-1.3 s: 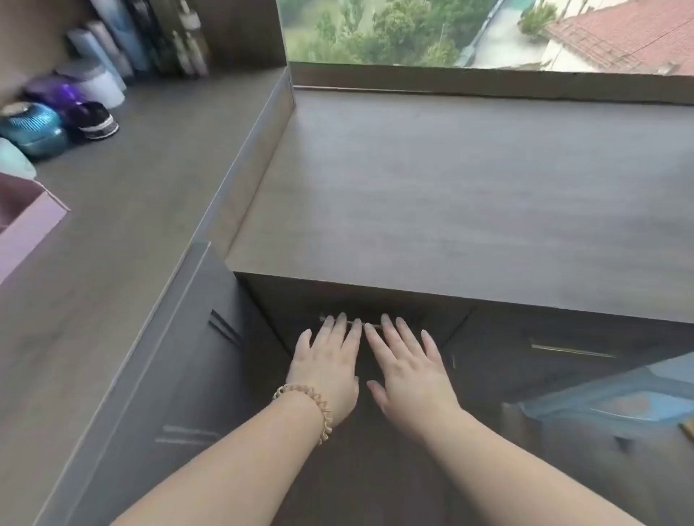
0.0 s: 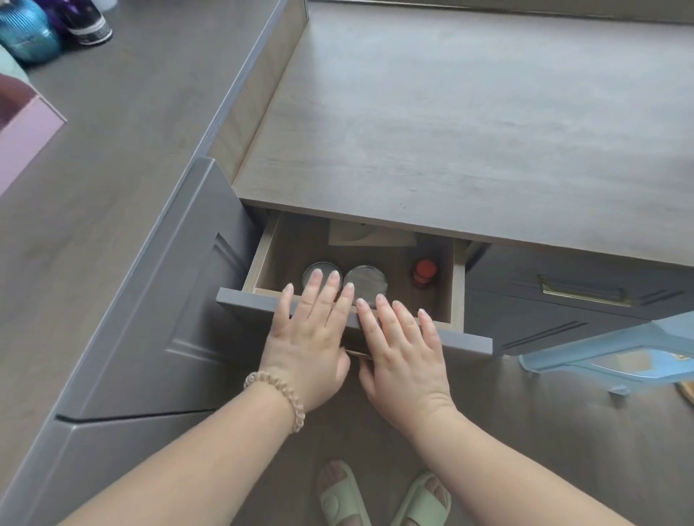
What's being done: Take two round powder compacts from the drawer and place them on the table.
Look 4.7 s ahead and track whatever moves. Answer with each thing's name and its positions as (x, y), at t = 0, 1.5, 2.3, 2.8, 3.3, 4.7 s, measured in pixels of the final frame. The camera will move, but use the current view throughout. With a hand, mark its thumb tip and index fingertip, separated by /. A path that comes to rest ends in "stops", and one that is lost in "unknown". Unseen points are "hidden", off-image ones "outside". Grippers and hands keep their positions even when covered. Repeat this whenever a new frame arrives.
gray-fronted wooden drawer: (358, 284) (348, 324) stops
silver round powder compact: (321, 277) (321, 277) (284, 317) (426, 281) outside outside
clear-lidded round powder compact: (365, 284) (365, 284) (344, 355) (453, 309) outside outside
left hand: (339, 348)/(346, 286) (318, 342)/(325, 292) (309, 350)/(327, 315) (398, 329)/(406, 261) outside outside
right hand: (367, 363)/(369, 305) (345, 362)/(338, 306) (352, 372)/(335, 329) (447, 348)/(437, 283) outside outside

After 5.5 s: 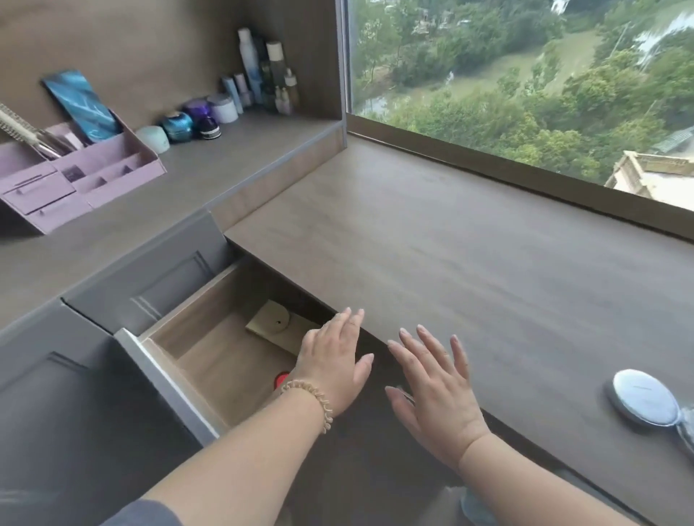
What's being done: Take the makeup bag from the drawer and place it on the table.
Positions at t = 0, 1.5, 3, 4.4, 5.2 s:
beige makeup pouch: (284, 328) (264, 314) outside outside hidden
left hand: (372, 348)/(360, 303) (248, 308)/(248, 298) outside (684, 432)/outside (92, 369)/(62, 290)
right hand: (391, 385)/(392, 345) (273, 330)/(279, 295) outside outside (145, 361)/(162, 288)

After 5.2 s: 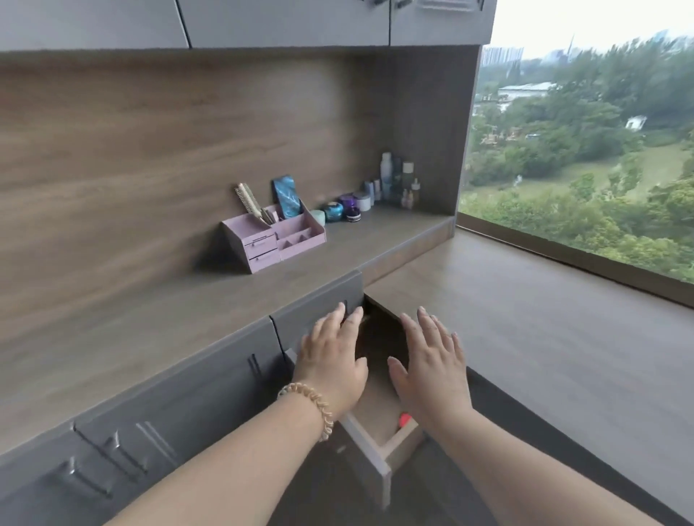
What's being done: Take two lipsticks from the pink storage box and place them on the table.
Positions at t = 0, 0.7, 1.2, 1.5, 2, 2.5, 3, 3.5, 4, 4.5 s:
left hand: (366, 350)/(358, 301) (263, 304)/(255, 271) (251, 276)/(246, 245) (246, 261)/(242, 234) (250, 269)/(245, 238) (253, 270)/(245, 237) (257, 268)/(245, 236) (250, 262)/(243, 236) (250, 265)/(244, 237) (255, 263)/(238, 233)
right hand: (389, 353)/(403, 309) (285, 300)/(287, 272) (273, 279)/(265, 256) (265, 275)/(256, 253) (263, 274)/(259, 260) (266, 269)/(261, 260) (266, 269)/(263, 263) (278, 278)/(268, 270) (284, 273)/(275, 273) (273, 268)/(273, 264)

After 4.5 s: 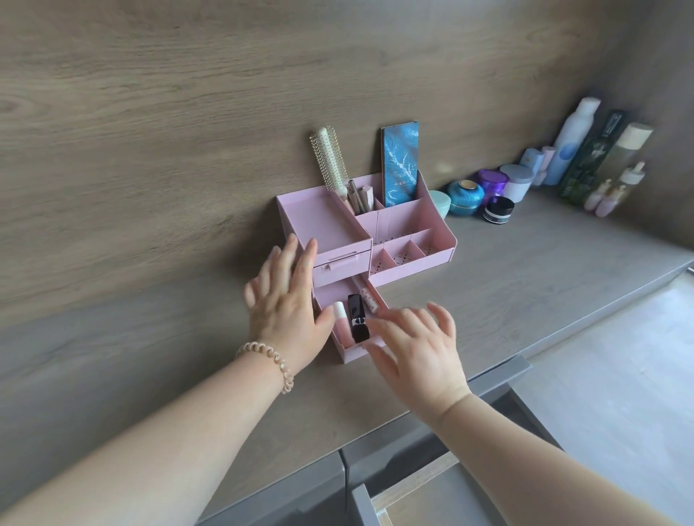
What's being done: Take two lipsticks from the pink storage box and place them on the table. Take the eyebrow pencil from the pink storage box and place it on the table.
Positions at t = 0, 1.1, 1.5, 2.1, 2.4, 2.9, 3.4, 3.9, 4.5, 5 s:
slim pink lipstick with white top: (343, 324) (344, 304) (345, 297) outside outside hidden hidden hidden hidden hidden
black lipstick: (358, 318) (355, 308) (373, 287) outside hidden hidden hidden hidden hidden hidden
left hand: (332, 309)/(310, 244) (351, 321)/(340, 313) (347, 307)/(350, 291) outside outside unknown
right hand: (370, 339)/(369, 325) (370, 323)/(358, 305) (386, 308)/(370, 281) outside outside unknown

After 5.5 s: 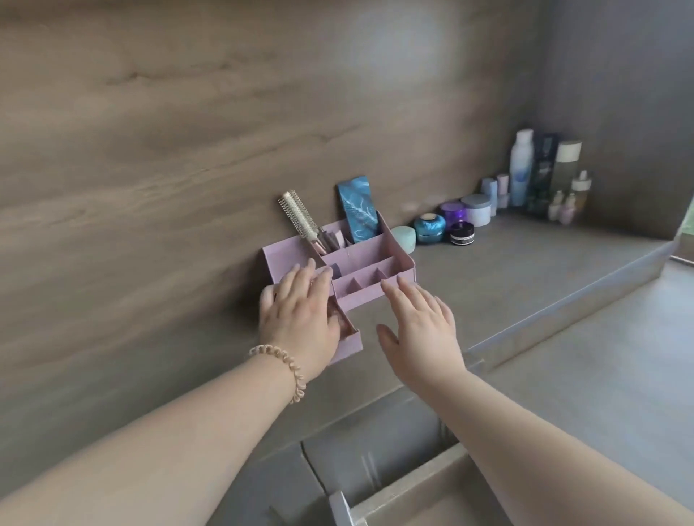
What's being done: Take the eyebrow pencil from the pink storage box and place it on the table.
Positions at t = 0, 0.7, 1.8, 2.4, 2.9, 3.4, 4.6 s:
pair of brown eyebrow pencils: (327, 240) (326, 241) (341, 237) (576, 327) hidden hidden hidden
left hand: (333, 313)/(327, 266) (315, 290)/(308, 261) (324, 285)/(307, 254) (569, 356)/(554, 366) unknown
right hand: (381, 324)/(384, 281) (333, 252)/(319, 230) (343, 211)/(341, 208) (625, 287)/(627, 270) unknown

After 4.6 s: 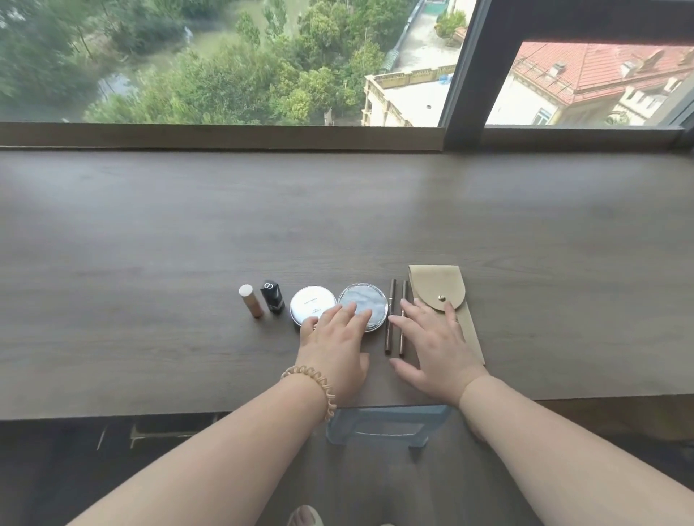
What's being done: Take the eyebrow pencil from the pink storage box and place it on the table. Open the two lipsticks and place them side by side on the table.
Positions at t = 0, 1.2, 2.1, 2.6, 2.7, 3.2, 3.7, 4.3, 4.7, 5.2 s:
black lipstick: (272, 297) (273, 273) (251, 230) (319, 270) (340, 278) (262, 239) (242, 242) (229, 257) (232, 276) (274, 300)
black lipstick cap: hidden hidden (235, 205) (52, 64) (17, 30) (258, 256) (248, 258) (226, 275) (226, 292) (211, 318)
left hand: (365, 347)/(369, 302) (256, 283)/(257, 240) (260, 215)/(254, 233) (57, 34)/(83, 78) (22, 3)/(40, 48) (271, 274)/(282, 259) (257, 271)/(267, 257) (237, 285)/(249, 269) (238, 301)/(249, 285) (230, 324)/(223, 312)
right hand: (390, 356)/(389, 314) (269, 264)/(275, 252) (232, 244)/(249, 235) (310, 277)/(311, 274) (330, 294)/(333, 288) (256, 267)/(269, 259) (227, 273)/(248, 266) (217, 292)/(232, 260) (217, 307)/(235, 275) (260, 313)/(268, 303)

